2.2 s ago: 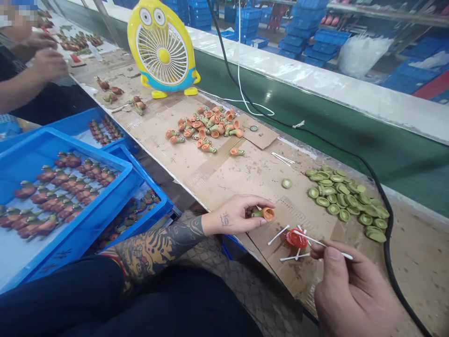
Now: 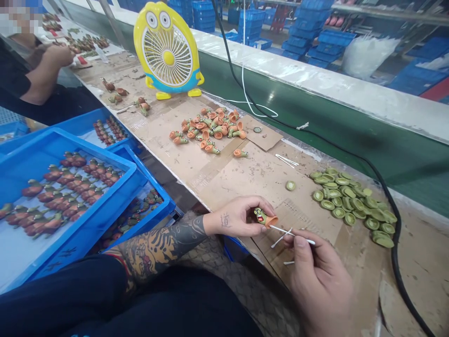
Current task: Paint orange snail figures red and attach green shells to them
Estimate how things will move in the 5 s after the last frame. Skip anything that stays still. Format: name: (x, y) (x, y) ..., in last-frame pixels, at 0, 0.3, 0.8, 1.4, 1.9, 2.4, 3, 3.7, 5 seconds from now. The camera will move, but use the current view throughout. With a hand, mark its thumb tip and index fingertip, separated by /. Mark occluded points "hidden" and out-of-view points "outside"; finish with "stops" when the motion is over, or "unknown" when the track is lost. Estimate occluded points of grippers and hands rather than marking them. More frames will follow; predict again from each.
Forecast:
white cotton swab: (293, 234) (294, 232) (324, 247) (328, 244) (290, 227) (309, 236) (326, 263) (330, 263) (330, 263)
right hand: (296, 238)/(291, 235) (298, 236)/(294, 233) (329, 250)/(324, 249) (338, 247)/(328, 245) (297, 231)/(294, 229) (320, 244)/(315, 240) (316, 262)/(319, 264) (345, 216)/(352, 211) (352, 259)/(358, 256)

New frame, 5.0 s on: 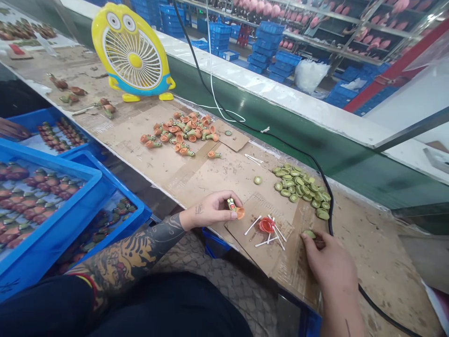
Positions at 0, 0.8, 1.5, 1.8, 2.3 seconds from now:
orange snail figure with green head: (236, 209) (250, 240) (246, 236) (247, 239) (253, 255)
green snail shell: (309, 235) (268, 244) (302, 261) (306, 265) (268, 258)
left hand: (241, 218)/(238, 209) (257, 278)/(256, 239) (253, 261)/(250, 234) (256, 269)/(253, 239) (260, 291)/(258, 256)
right hand: (304, 234)/(310, 233) (268, 254)/(270, 240) (300, 258)/(306, 263) (301, 271)/(305, 260) (266, 270)/(269, 253)

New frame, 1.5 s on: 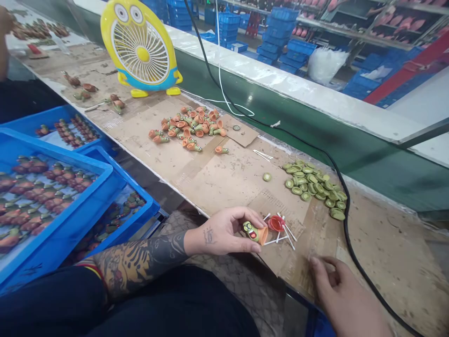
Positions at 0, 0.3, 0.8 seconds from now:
orange snail figure with green head: (255, 233) (256, 236) (263, 253)
green snail shell: (313, 261) (318, 266) (278, 257)
left hand: (263, 259)/(260, 232) (265, 267)/(263, 236) (270, 291)/(268, 254)
right hand: (312, 257)/(317, 263) (313, 272)/(317, 260) (277, 269)/(279, 252)

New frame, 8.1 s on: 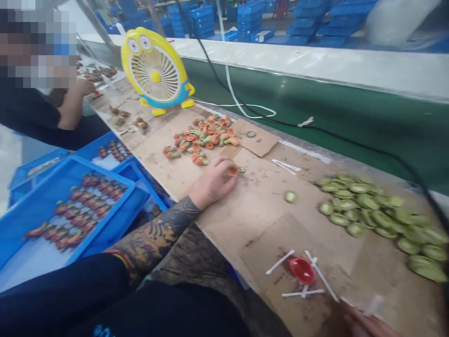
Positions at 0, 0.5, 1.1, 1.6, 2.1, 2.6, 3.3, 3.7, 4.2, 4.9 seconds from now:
orange snail figure with green head: (236, 170) (239, 223) (259, 248) (270, 258) (270, 265) (265, 251) (265, 251) (264, 256) (254, 235) (259, 256)
white cotton swab: hidden (340, 301) (340, 302) (324, 299) (307, 295) (337, 299) (323, 305) (301, 286) (322, 286) (314, 303)
left hand: (233, 176)/(235, 171) (250, 243)/(256, 219) (264, 270)/(273, 246) (271, 270)/(278, 257) (273, 278)/(283, 263) (268, 264)/(280, 249) (266, 267)/(277, 246) (265, 269)/(279, 253) (265, 249)/(266, 231) (268, 287)/(269, 256)

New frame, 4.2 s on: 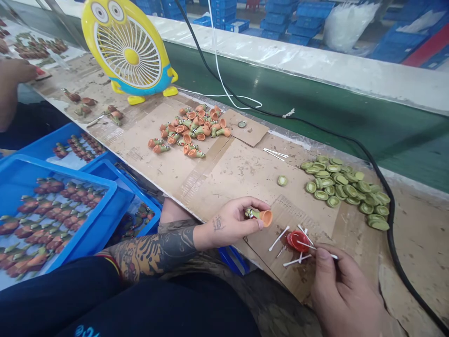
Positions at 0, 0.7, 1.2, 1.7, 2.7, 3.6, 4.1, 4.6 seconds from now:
orange snail figure with green head: (261, 216) (270, 233) (271, 235) (267, 222) (261, 217) (259, 213) (260, 216) (269, 223)
white cotton swab: (317, 249) (319, 262) (308, 252) (315, 250) (333, 262) (315, 246) stops
green snail shell: hidden hidden hidden hidden hidden (363, 245) (355, 275) (368, 274)
left hand: (275, 226)/(269, 212) (283, 257)/(276, 233) (283, 259)/(277, 234) (275, 230)/(275, 212) (269, 220)/(267, 208) (263, 219)/(261, 204) (266, 223)/(264, 206) (273, 239)/(268, 217)
right hand: (320, 250)/(314, 249) (327, 264)/(318, 260) (313, 254)/(302, 250) (320, 251)/(312, 249) (335, 264)/(329, 259) (358, 245)/(363, 240) (369, 280)/(355, 277) (353, 272)/(359, 265)

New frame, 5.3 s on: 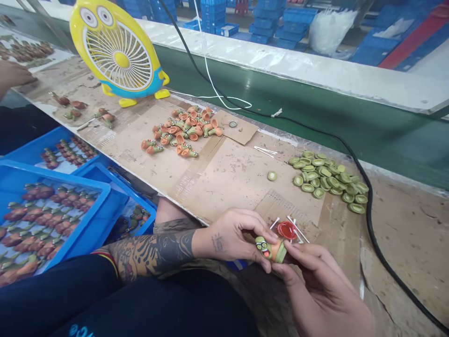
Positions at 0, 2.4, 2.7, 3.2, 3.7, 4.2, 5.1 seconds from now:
orange snail figure with green head: (188, 153) (224, 177) (252, 200) (254, 210) (254, 215) (253, 214) (252, 207)
white cotton swab: (301, 233) (323, 254) (308, 244) (313, 245) (281, 229) (287, 226) (310, 238)
left hand: (279, 287)/(276, 252) (222, 180)/(214, 179) (261, 211)/(262, 196) (260, 220)/(258, 209) (261, 223)/(261, 217) (260, 224)/(266, 214) (258, 219)/(260, 203)
right hand: (279, 263)/(281, 248) (307, 246)/(310, 242) (304, 244)/(300, 241) (308, 241)/(304, 240) (276, 231)/(273, 226) (281, 228)/(279, 224) (305, 235)/(303, 236)

